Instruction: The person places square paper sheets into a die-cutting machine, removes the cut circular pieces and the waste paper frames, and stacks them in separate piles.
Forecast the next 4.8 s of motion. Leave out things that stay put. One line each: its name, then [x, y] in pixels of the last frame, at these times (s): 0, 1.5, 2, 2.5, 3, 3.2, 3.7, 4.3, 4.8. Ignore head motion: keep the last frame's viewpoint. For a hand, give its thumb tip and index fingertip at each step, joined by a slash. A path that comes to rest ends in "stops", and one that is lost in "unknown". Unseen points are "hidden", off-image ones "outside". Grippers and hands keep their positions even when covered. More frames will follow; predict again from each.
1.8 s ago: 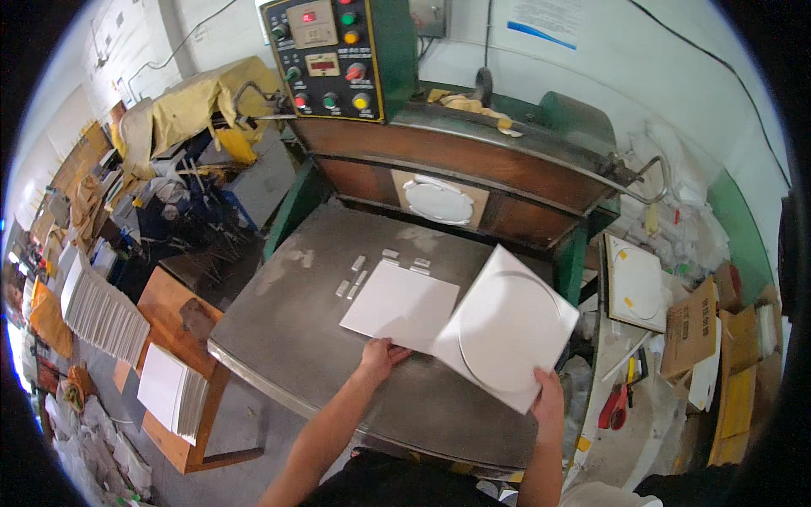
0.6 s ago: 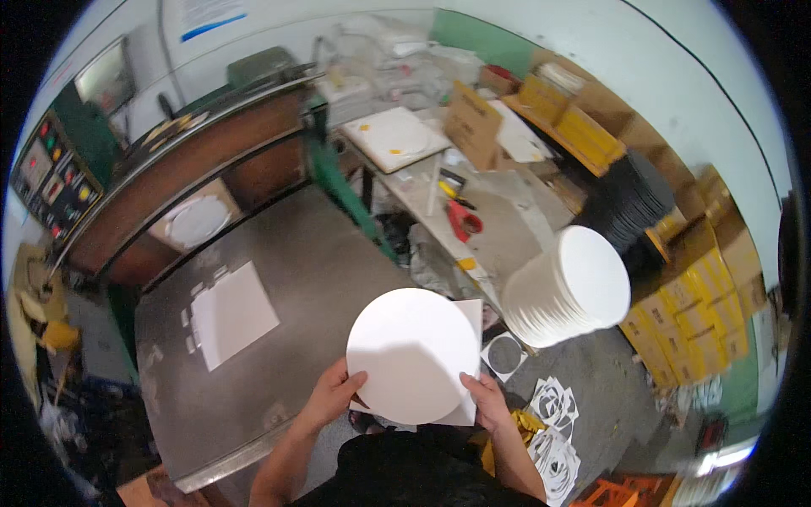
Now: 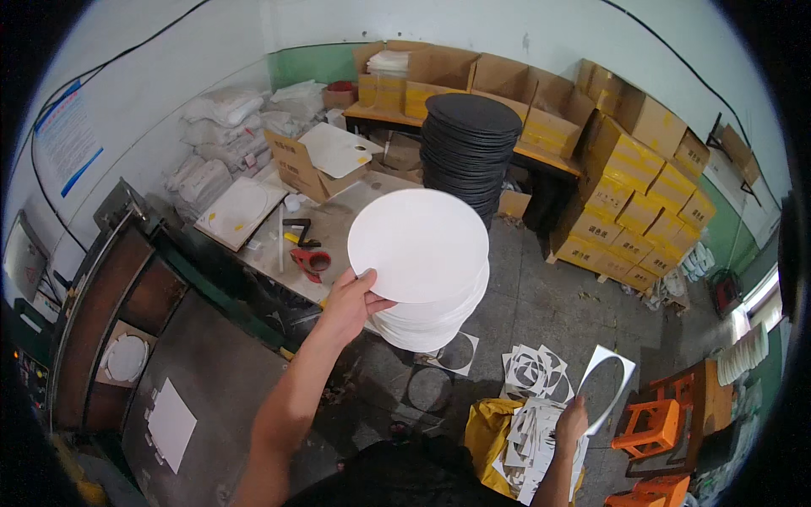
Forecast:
white paperboard sheet: [171, 425] hidden hidden hidden [165, 424] [166, 422] [180, 351] [235, 389] [251, 420]
white paperboard sheet: hidden outside outside outside [234, 499] [230, 486] [175, 428] [174, 425] [163, 421]
left hand: [371, 272]/[378, 263] outside unknown
right hand: [569, 401]/[571, 404] [337, 430]/[341, 430] [385, 428]/[388, 427] [185, 449]/[183, 447] [181, 389]/[189, 386] [183, 396]/[186, 397] [229, 328]/[226, 326] [289, 389]/[286, 375] [330, 423]/[325, 412]

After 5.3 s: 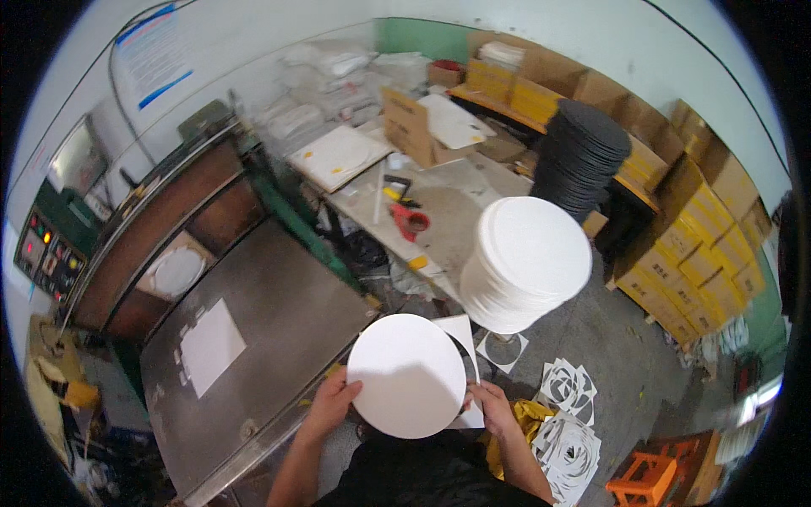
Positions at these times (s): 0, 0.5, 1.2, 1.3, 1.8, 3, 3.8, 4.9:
white paperboard sheet: [405, 375] [545, 235] [537, 248] stops
white paper frame with round hole: [466, 355] [646, 417] hidden hidden hidden hidden hidden hidden
white paperboard sheet: [212, 347] [212, 347] [212, 347] [212, 347] [212, 347] [212, 347] [264, 267] [341, 356]
white paperboard sheet: hidden hidden hidden hidden outside [206, 500] [208, 346] [203, 339]
left hand: [358, 381]/[363, 370] [493, 247]/[494, 240] [363, 318]/[374, 314] [319, 389]/[329, 385] outside outside [236, 363]/[238, 358] [229, 379]/[239, 374]
right hand: [477, 388]/[468, 385] [620, 425]/[623, 424] [484, 400]/[490, 395] [474, 394]/[478, 393] [402, 389]/[406, 388] [234, 314]/[239, 314] [309, 262]/[308, 259] [394, 367]/[391, 359]

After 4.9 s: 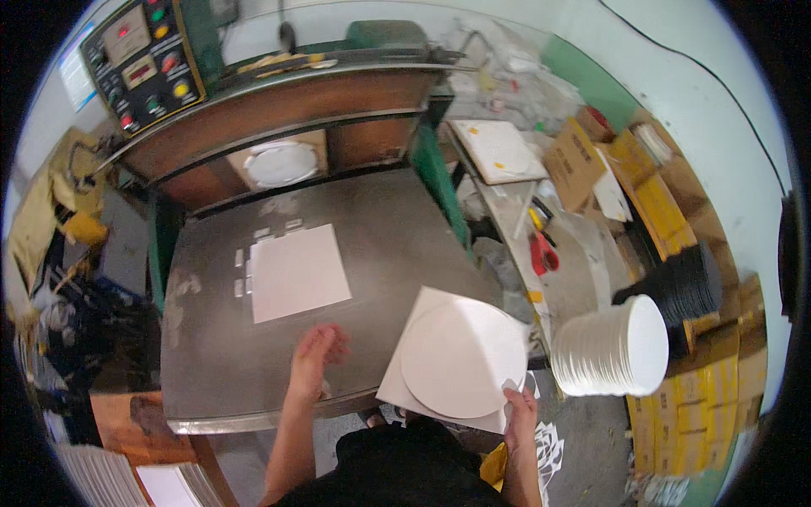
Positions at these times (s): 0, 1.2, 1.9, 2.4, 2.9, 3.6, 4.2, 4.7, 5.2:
white paperboard sheet: [459, 359] [655, 341] [645, 337] stops
white paperboard sheet: [299, 273] [299, 273] [299, 273] [299, 273] [299, 273] [299, 273] [296, 263] [437, 247] [484, 314]
white paperboard sheet: hidden hidden hidden hidden [194, 502] outside [318, 400] [296, 270] [295, 272]
left hand: [329, 335]/[338, 331] [636, 342]/[632, 330] [638, 346]/[631, 343] [300, 452]/[295, 447] outside outside [316, 447]/[312, 437] [310, 298]/[310, 289] [349, 268]/[336, 253]
right hand: [508, 391]/[506, 382] [572, 495]/[574, 494] [494, 457]/[493, 461] [482, 417]/[485, 420] [463, 389]/[465, 388] [397, 436]/[392, 434] [329, 254]/[329, 255] [482, 278]/[474, 271] [525, 355]/[522, 341]

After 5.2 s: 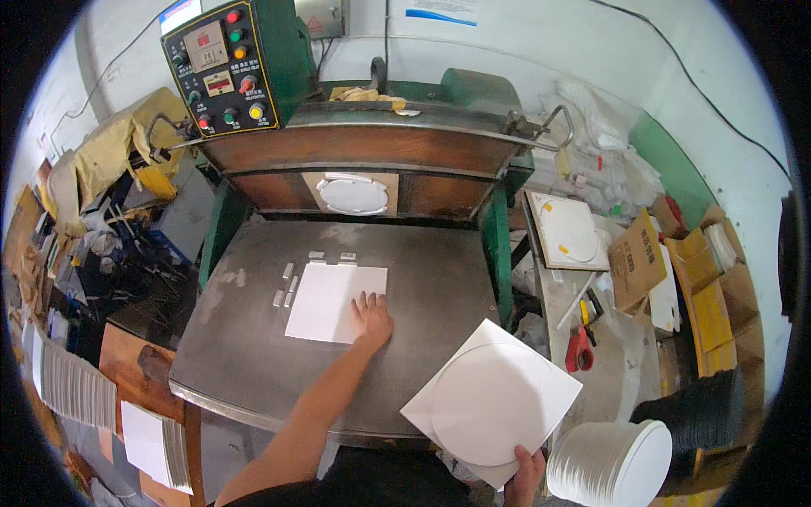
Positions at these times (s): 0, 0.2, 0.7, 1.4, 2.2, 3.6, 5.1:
white paperboard sheet: [492, 402] [482, 423] [476, 459] [526, 505] [637, 467] hidden hidden
white paperboard sheet: [336, 302] [333, 300] [337, 286] [337, 286] [337, 286] [337, 286] [493, 382]
white paperboard sheet: hidden hidden hidden hidden hidden [163, 463] [343, 303]
left hand: [388, 314]/[381, 296] [385, 312]/[383, 296] [421, 421]/[434, 415] [500, 488]/[506, 479] [634, 454]/[628, 450] [191, 500]/[193, 496] [356, 337]/[344, 330]
right hand: [519, 449]/[523, 435] [511, 474]/[516, 461] outside/[492, 496] outside outside [358, 474]/[356, 469] [527, 414]/[525, 404]

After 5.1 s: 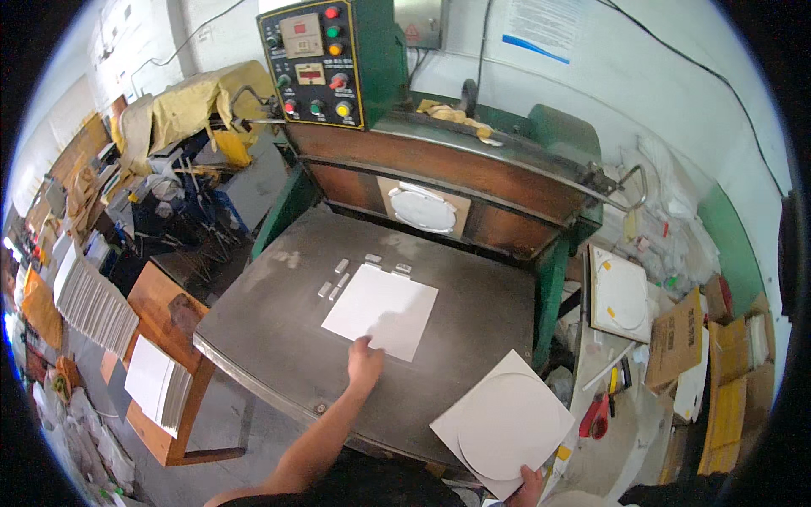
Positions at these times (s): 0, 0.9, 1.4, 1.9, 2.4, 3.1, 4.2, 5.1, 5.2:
white paperboard sheet: [503, 425] [466, 487] outside outside outside stops
white paperboard sheet: [380, 311] [374, 305] [374, 305] [374, 305] [374, 305] [374, 305] [374, 305] [509, 383] [499, 416]
white paperboard sheet: hidden hidden hidden hidden hidden [156, 402] [226, 400] [379, 309] [373, 309]
left hand: [384, 346]/[375, 337] [429, 468]/[442, 461] outside outside outside/[502, 504] [168, 421]/[164, 427] [202, 448]/[208, 433] [369, 345]/[376, 346] [385, 349]/[380, 340]
right hand: [525, 463]/[527, 453] outside unknown

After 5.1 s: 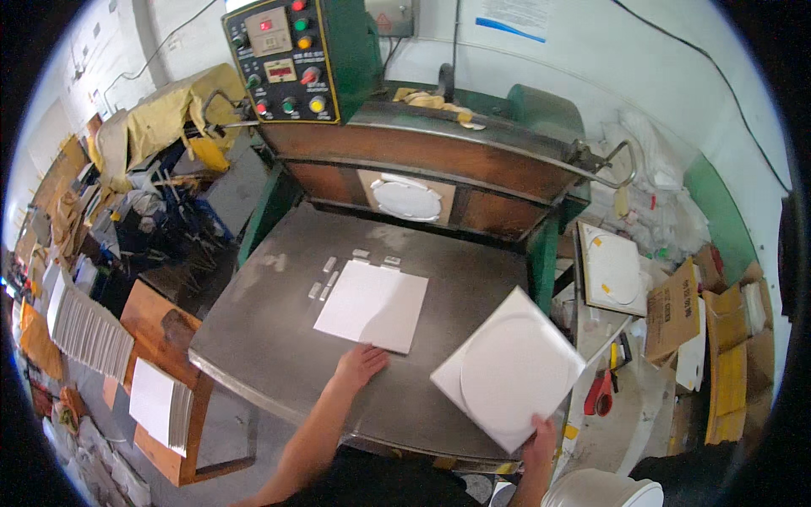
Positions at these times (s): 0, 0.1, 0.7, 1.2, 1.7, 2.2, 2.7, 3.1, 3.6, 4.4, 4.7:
white paperboard sheet: [511, 369] [503, 402] [489, 456] [482, 486] [640, 500] outside [642, 505] stops
white paperboard sheet: hidden hidden hidden hidden hidden hidden hidden [166, 419] [175, 434] [236, 402] [310, 429]
left hand: [366, 343]/[374, 343] [382, 346]/[376, 337] [415, 348]/[417, 337] [442, 473]/[457, 463] [624, 506]/[628, 498] outside/[615, 501] [277, 447]/[282, 447] [181, 444]/[177, 448] [189, 469]/[193, 463] [185, 430]/[196, 414] [267, 457]/[272, 443]
right hand: [534, 416]/[536, 403] [529, 445]/[533, 431] outside/[501, 501] outside outside outside outside [437, 466]/[440, 465] [441, 484]/[446, 483] [419, 321]/[421, 320] [405, 305]/[406, 308]

